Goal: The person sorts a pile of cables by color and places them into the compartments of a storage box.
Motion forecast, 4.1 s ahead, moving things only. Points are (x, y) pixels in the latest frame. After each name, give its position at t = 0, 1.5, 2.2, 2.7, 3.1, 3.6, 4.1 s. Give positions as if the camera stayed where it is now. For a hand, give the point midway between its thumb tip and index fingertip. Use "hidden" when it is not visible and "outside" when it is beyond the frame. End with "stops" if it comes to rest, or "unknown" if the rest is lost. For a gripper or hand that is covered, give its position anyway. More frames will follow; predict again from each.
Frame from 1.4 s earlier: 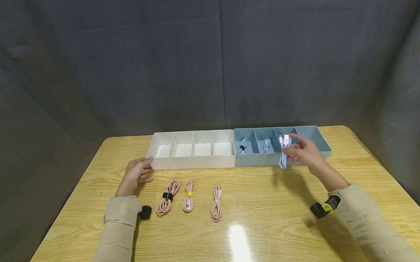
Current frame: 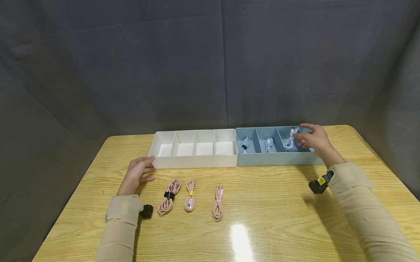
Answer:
right hand: (293, 129) (286, 138) (272, 149) (262, 158) (256, 162) (246, 172) (235, 177)

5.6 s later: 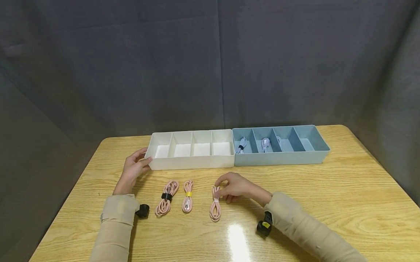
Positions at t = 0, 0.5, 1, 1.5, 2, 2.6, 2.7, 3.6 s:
pink cable with pale tie: (215, 204) (216, 204) (219, 198) (222, 188) (222, 181) (223, 170) (223, 169) (226, 147)
right hand: (215, 187) (216, 189) (219, 183) (223, 174) (223, 166) (225, 158) (225, 157) (228, 137)

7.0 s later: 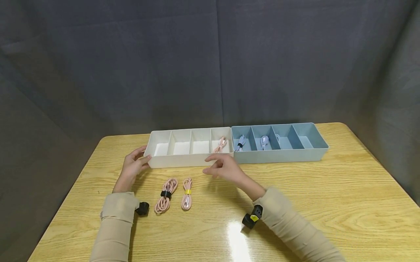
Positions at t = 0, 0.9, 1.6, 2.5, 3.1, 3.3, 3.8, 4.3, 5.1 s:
pink cable with yellow tie: (187, 194) (187, 194) (187, 194) (188, 193) (189, 193) (189, 192) (190, 191) (191, 184) (191, 170)
right hand: (206, 164) (192, 175) (187, 179) (188, 181) (188, 181) (189, 180) (190, 178) (191, 172) (191, 158)

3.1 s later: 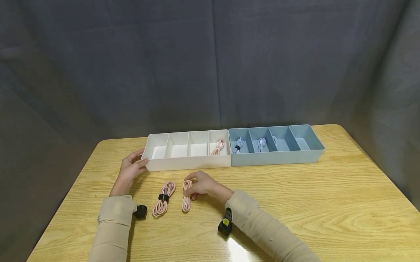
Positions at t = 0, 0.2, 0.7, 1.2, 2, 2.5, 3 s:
pink cable with yellow tie: (186, 196) (187, 195) (188, 193) (188, 187) (189, 172) (190, 160) (195, 145)
right hand: (186, 183) (186, 183) (187, 181) (189, 175) (189, 161) (190, 151) (195, 137)

